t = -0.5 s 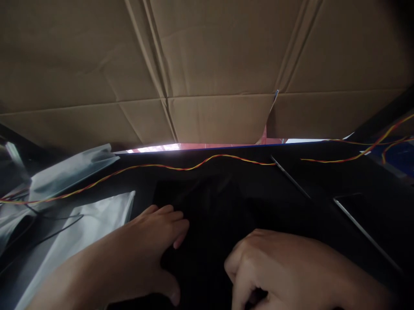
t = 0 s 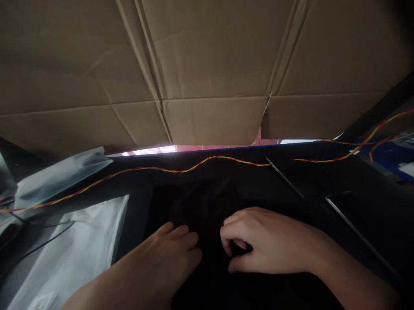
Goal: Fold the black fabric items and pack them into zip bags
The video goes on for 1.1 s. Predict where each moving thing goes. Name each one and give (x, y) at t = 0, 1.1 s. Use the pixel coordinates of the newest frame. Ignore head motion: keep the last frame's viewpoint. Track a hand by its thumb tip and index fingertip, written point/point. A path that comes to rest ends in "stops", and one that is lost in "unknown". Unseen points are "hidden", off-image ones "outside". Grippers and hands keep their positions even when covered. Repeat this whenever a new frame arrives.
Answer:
right hand: (234, 275)/(235, 262) (236, 184)/(228, 171)

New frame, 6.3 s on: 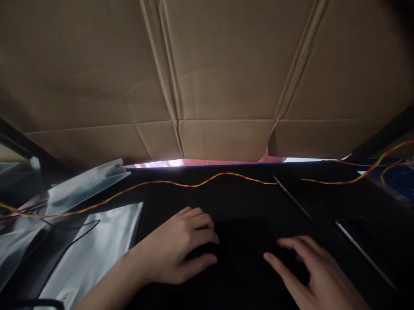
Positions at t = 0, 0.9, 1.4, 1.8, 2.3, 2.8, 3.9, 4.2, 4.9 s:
black fabric garment: (236, 258) (213, 253) (227, 257) (232, 267) (232, 278) (232, 278) (237, 248) (220, 239) (225, 245)
frosted zip bag with barcode label: (94, 257) (94, 257) (94, 257) (96, 266) (180, 292) (193, 270) (171, 269) (184, 266) (190, 271)
left hand: (214, 264)/(221, 250) (191, 214)/(194, 221) (237, 303)/(242, 231) (143, 236)/(121, 253) (195, 254)/(178, 287) (204, 240)/(193, 246) (196, 234)/(184, 247) (193, 232)/(190, 250) (208, 231)/(205, 245)

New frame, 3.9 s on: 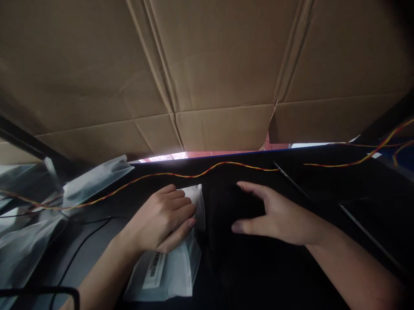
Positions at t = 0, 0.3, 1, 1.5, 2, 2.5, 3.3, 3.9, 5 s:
black fabric garment: (233, 228) (218, 222) (223, 227) (206, 245) (203, 227) (205, 237) (198, 240) (205, 255) (197, 262)
frosted zip bag with barcode label: (168, 245) (178, 241) (185, 245) (184, 246) (199, 225) (204, 234) (194, 238) (202, 254) (197, 262)
left hand: (193, 217)/(184, 229) (190, 215)/(188, 231) (205, 214)/(202, 227) (213, 228)/(208, 238) (211, 256)/(220, 193) (225, 300)/(234, 200) (214, 294)/(222, 194) (217, 236)/(216, 188) (203, 196)/(201, 210)
right hand: (228, 228)/(227, 205) (219, 219)/(225, 208) (221, 218)/(225, 202) (207, 254)/(194, 248) (221, 239)/(216, 239) (189, 247)/(178, 222) unknown

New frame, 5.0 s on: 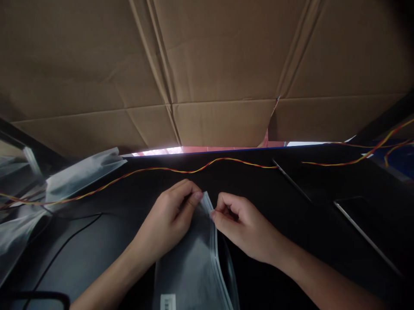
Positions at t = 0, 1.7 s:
black fabric garment: (194, 263) (41, 298)
frosted zip bag with barcode label: (194, 263) (39, 303)
left hand: (201, 192)/(199, 207) (192, 270)/(206, 239)
right hand: (209, 216)/(223, 224) (221, 213)/(219, 207)

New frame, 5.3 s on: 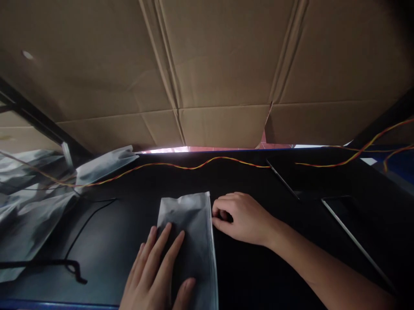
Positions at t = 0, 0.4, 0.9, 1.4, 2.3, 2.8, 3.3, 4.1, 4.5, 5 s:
black fabric garment: (189, 254) (194, 241) (223, 221) (211, 231) (202, 224) (196, 226) (202, 234) (209, 223) (206, 219) (203, 218)
frosted zip bag with barcode label: (188, 251) (195, 242) (146, 232) (90, 219) stops
left hand: (181, 271)/(182, 235) (199, 269)/(190, 229) unknown
right hand: (212, 219)/(216, 220) (194, 232)/(200, 211) (226, 202)/(230, 187) (204, 236)/(203, 204) (251, 184)/(236, 175) (225, 227)/(229, 229) (232, 242)/(232, 244) (234, 193)/(223, 190) (234, 246)/(227, 231) (229, 248)/(226, 248)

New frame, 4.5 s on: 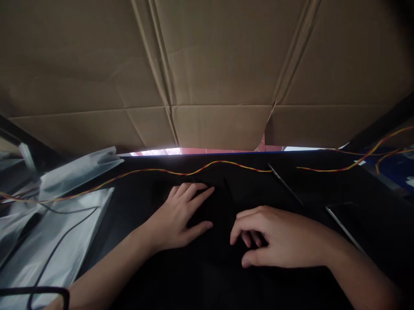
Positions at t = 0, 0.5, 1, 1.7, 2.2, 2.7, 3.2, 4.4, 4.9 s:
black fabric garment: (210, 241) (207, 242) (205, 242) (203, 263) (213, 265) (223, 267) (236, 263) (225, 268) (179, 274)
left hand: (210, 222)/(214, 189) (203, 248)/(213, 195) (174, 191)/(184, 181) (174, 233)/(174, 236) unknown
right hand: (245, 274)/(235, 254) (240, 280)/(237, 280) (234, 193)/(226, 179) (237, 227)/(233, 222) unknown

